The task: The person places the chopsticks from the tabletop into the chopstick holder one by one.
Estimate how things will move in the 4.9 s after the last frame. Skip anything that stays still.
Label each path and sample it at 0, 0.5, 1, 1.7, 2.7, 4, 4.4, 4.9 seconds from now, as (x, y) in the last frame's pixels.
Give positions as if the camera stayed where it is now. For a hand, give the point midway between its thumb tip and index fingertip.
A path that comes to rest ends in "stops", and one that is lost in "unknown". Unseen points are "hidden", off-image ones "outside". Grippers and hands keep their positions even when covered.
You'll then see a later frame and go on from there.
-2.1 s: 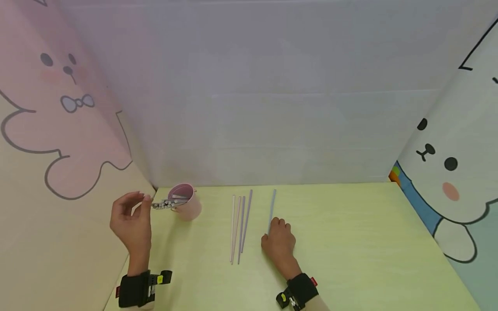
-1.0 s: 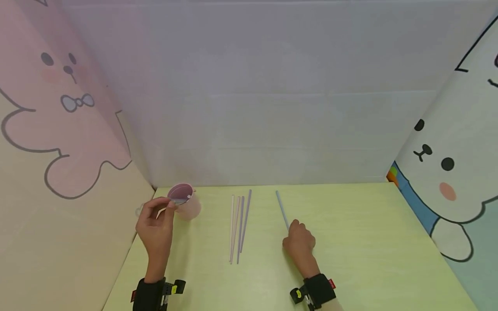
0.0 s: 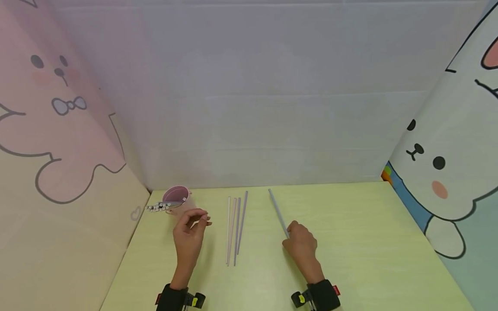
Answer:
blue chopstick: (280, 217) (271, 212) (250, 216) (232, 225) (194, 213) (131, 197) (147, 200) (157, 201)
purple chopstick: (243, 223) (243, 223) (243, 223) (243, 223) (243, 223) (243, 223) (243, 223) (254, 219)
left hand: (205, 216) (221, 218) (226, 219) (222, 218) (180, 209) (119, 197) (131, 198) (139, 199)
right hand: (289, 237) (281, 234) (266, 237) (251, 241) (252, 241) (244, 236) (244, 234) (256, 232)

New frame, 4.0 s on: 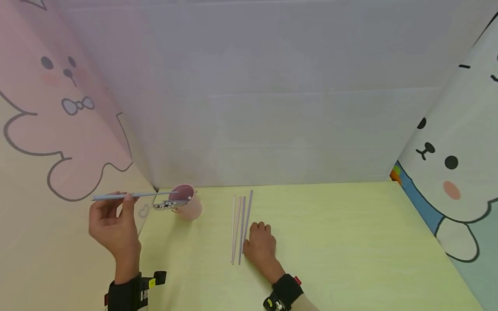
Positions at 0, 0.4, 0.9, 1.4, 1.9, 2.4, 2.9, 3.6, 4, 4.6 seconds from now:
blue chopstick: (136, 195) (152, 198) (162, 199) (170, 202) stops
purple chopstick: (247, 221) (247, 221) (258, 218) (263, 219) (268, 221) (269, 217) (266, 210) (245, 212) (235, 219) (219, 214)
left hand: (125, 196) (137, 197) (145, 198) (144, 201) (159, 209) (190, 215) (217, 215) (228, 209) (219, 207) (200, 204)
right hand: (249, 235) (249, 233) (261, 231) (268, 232) (276, 236) (279, 235) (277, 230) (263, 233) (254, 236) (251, 235)

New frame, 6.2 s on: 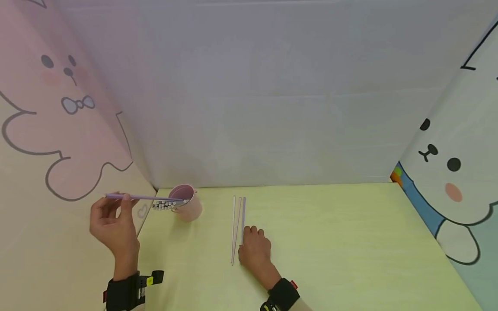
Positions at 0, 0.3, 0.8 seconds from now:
purple chopstick: (146, 198) (153, 199) (172, 197)
purple chopstick: (243, 230) (250, 227) (258, 224)
left hand: (123, 195) (132, 196) (141, 197)
right hand: (243, 239) (253, 238) (265, 236)

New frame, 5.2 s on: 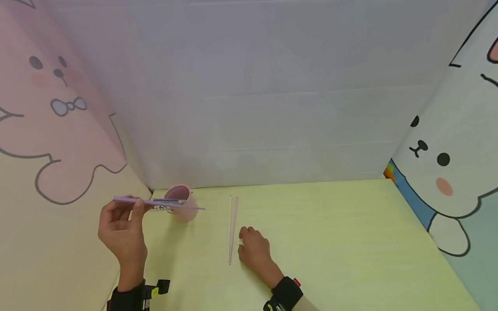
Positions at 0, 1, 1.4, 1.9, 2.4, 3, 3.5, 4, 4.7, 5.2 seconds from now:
purple chopstick: (160, 204) (144, 199) (154, 199) (169, 201) (169, 201) (169, 201) (169, 201) (169, 201) (169, 201) hidden
pink chopstick: (234, 230) (235, 228) (239, 227) (249, 223) (258, 224) (265, 219) (262, 214) (255, 215) (244, 224) (227, 219)
left hand: (136, 201) (124, 199) (138, 198) (146, 201) (163, 207) (197, 214) (219, 218) (232, 213) (229, 209) (206, 206)
right hand: (240, 242) (233, 235) (240, 235) (253, 235) (263, 237) (273, 236) (271, 233) (265, 234) (255, 237) (255, 239)

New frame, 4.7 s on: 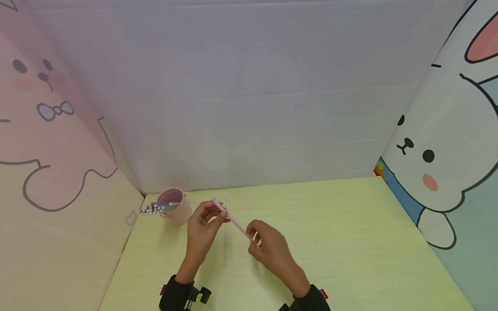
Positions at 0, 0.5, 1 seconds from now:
pink chopstick: (237, 225) (221, 221) (187, 211)
left hand: (223, 210) (199, 208) (164, 204)

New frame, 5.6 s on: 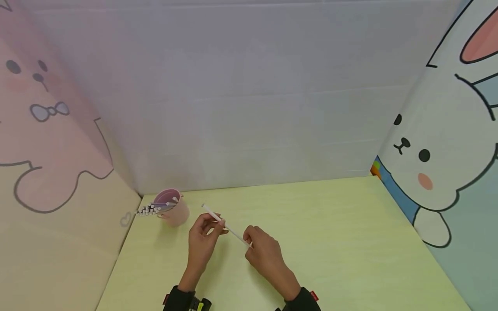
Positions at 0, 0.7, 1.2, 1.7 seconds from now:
white chopstick: (228, 228) (194, 215) (144, 200) (108, 199)
left hand: (221, 220) (183, 210) (135, 198) (92, 197)
right hand: (248, 245) (253, 236) (258, 237) (267, 235)

